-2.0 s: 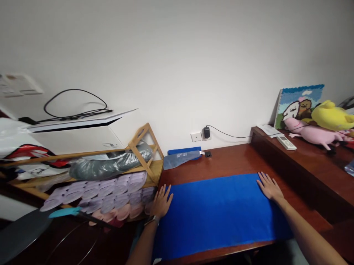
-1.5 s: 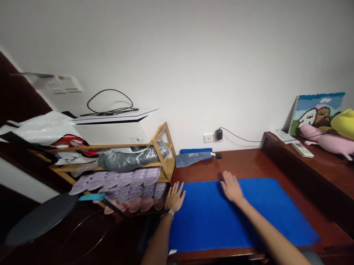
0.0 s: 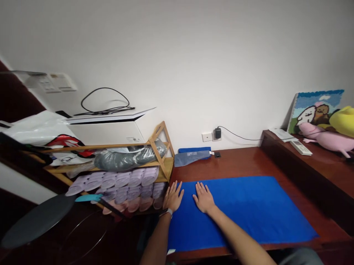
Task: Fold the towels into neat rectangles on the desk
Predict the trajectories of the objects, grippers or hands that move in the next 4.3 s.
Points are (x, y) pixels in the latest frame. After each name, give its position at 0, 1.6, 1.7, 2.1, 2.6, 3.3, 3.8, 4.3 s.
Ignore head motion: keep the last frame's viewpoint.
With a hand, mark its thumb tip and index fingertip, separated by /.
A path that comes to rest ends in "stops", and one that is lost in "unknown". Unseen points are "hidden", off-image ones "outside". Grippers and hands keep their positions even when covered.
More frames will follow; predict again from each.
left hand: (182, 190)/(181, 182) (187, 222)/(189, 208) (187, 222)/(189, 207) (187, 221)/(188, 207) (181, 212)/(183, 201) (189, 194)/(188, 184) (188, 193)/(188, 184) (263, 218)/(260, 215)
right hand: (195, 194)/(197, 184) (205, 218)/(206, 203) (228, 215)/(229, 201) (289, 216)/(285, 201) (279, 208)/(276, 195) (239, 185)/(240, 176) (268, 182)/(271, 175) (272, 177)/(269, 176)

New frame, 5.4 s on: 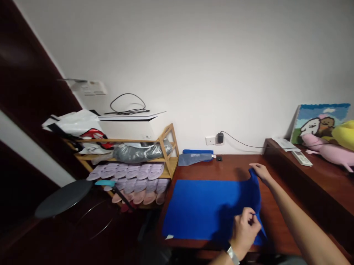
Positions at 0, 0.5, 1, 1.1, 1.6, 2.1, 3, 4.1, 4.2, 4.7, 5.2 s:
bright blue towel: (217, 210) (195, 216) (195, 213) (196, 213) (199, 213) (221, 215) (223, 222) (219, 208) (219, 209) (212, 218) (219, 215)
left hand: (254, 219)/(256, 215) (163, 234)/(165, 236) (161, 234)/(165, 234) (162, 235)/(166, 236) (169, 206)/(169, 203) (183, 190)/(181, 189) (187, 174)/(188, 172) (212, 211)/(210, 202) (211, 209)/(211, 201) (211, 226)/(206, 215) (215, 208)/(214, 196)
right hand: (249, 164)/(248, 165) (177, 182)/(175, 182) (177, 185)/(174, 185) (180, 183)/(177, 183) (221, 176)/(221, 176) (259, 185)/(254, 183) (266, 186)/(261, 183) (229, 202)/(232, 192) (225, 210)/(232, 201) (226, 213)/(222, 200) (230, 205)/(233, 194)

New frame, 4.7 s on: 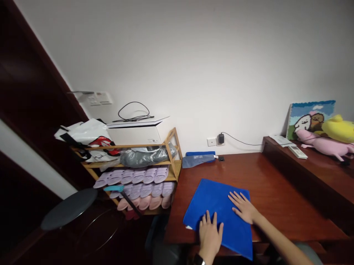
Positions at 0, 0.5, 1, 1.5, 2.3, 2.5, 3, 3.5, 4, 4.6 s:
bright blue towel: (220, 213) (227, 209) (226, 204) stops
left hand: (220, 221)/(214, 212) (222, 204)/(220, 193) (222, 202)/(221, 191) (240, 189)/(239, 183) (206, 188)/(203, 181) (208, 187)/(204, 180) (238, 190)/(235, 181) (207, 185)/(202, 178) (219, 189)/(217, 180) (216, 197)/(210, 188)
right hand: (233, 208)/(228, 196) (237, 200)/(238, 190) (239, 188)/(241, 181) (240, 189)/(241, 181) (238, 186)/(240, 179) (238, 187)/(240, 179) (239, 186)/(240, 179) (238, 186)/(240, 179) (242, 195)/(244, 187) (241, 195)/(243, 186)

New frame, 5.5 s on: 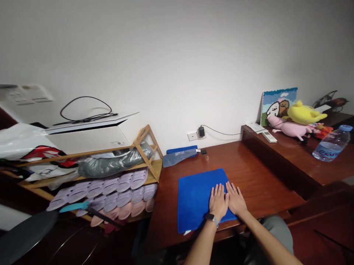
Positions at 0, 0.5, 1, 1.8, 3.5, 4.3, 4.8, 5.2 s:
left hand: (228, 194)/(224, 185) (192, 202)/(185, 192) (200, 202)/(197, 192) (188, 213)/(183, 201) (202, 185)/(200, 179) (185, 184)/(182, 176) (194, 181)/(193, 175) (219, 184)/(217, 175)
right hand: (227, 194)/(225, 184) (225, 193)/(226, 183) (227, 204)/(228, 193) (228, 204)/(228, 193) (219, 176)/(220, 169) (219, 177)/(220, 170) (219, 177)/(220, 170) (221, 181)/(220, 172)

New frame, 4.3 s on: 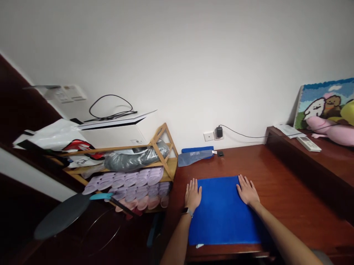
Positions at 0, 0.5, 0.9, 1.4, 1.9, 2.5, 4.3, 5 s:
bright blue towel: (223, 209) (223, 209) (223, 209) (223, 209) (223, 209) (223, 209) (228, 226) (268, 194)
left hand: (199, 187)/(196, 178) (210, 186)/(209, 179) (239, 194)/(236, 182) (201, 190)/(198, 181) (240, 192)/(236, 182) (190, 204)/(187, 194) unknown
right hand: (238, 185)/(239, 176) (238, 184)/(239, 176) (240, 188)/(238, 178) (239, 185)/(239, 177) (239, 185)/(238, 176) (242, 184)/(241, 175) (276, 254)/(262, 242) (284, 155)/(279, 155)

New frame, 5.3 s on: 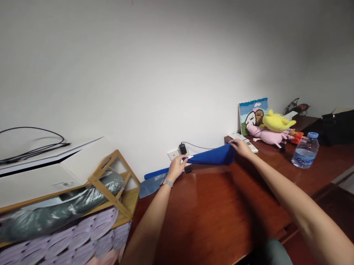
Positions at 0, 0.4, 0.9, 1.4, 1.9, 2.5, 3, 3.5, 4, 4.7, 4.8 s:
bright blue towel: (213, 156) (217, 168) (212, 175) stops
gray-blue towel with white lettering: (153, 185) (153, 185) (153, 185) (155, 186) (154, 207) (161, 249) (216, 213) (189, 260) (197, 245) stops
left hand: (187, 159)/(188, 158) (204, 187)/(207, 187) (171, 220)/(175, 213) (149, 239)/(154, 226) (147, 237)/(148, 227) (147, 222)/(151, 211) (154, 260)/(151, 262) (93, 255)/(94, 249) (153, 256)/(153, 242) (147, 247)/(148, 237) (157, 235)/(158, 224)
right hand: (232, 144)/(228, 143) (242, 176)/(238, 174) (224, 187)/(220, 184) (150, 206)/(146, 205) (154, 226)/(153, 227) (153, 169)/(154, 165) (237, 124)/(236, 137) (267, 150)/(278, 159) (240, 219)/(237, 210) (235, 209)/(232, 198) (225, 203)/(222, 194)

